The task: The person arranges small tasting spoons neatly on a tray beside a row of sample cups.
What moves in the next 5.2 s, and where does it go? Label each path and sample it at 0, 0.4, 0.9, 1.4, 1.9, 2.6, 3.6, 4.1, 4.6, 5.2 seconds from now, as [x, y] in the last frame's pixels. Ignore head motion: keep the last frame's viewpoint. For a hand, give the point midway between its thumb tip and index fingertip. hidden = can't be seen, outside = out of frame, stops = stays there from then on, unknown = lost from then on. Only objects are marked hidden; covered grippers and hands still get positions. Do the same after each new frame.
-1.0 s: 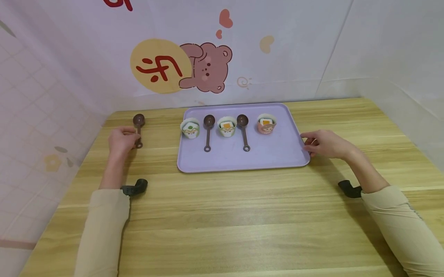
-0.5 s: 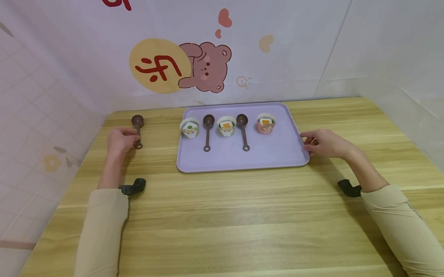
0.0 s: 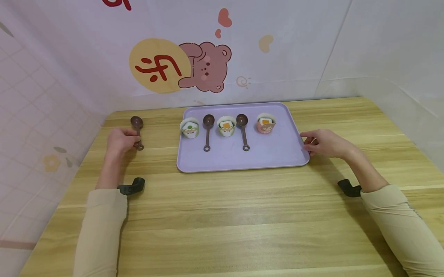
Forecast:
small brown plastic spoon: [138, 132] [137, 129] [142, 125] [151, 120] [161, 118] [175, 118] [202, 115] [212, 114] [221, 114] [237, 115]
left hand: [137, 138] [137, 135] [142, 131] [152, 127] [162, 126] [176, 126] [203, 123] [213, 123] [223, 122] [239, 123]

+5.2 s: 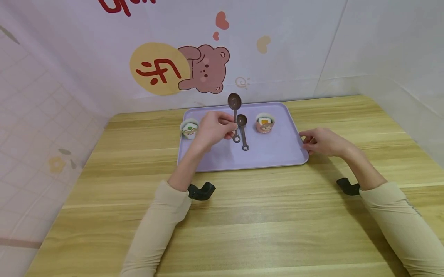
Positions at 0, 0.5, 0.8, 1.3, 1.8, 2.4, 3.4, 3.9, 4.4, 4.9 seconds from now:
small brown plastic spoon: [235, 116] [248, 118] [254, 119] [263, 119] [271, 121] [280, 125] [283, 129] stops
left hand: [237, 124] [250, 126] [256, 128] [265, 128] [274, 130] [283, 133] [286, 136] stops

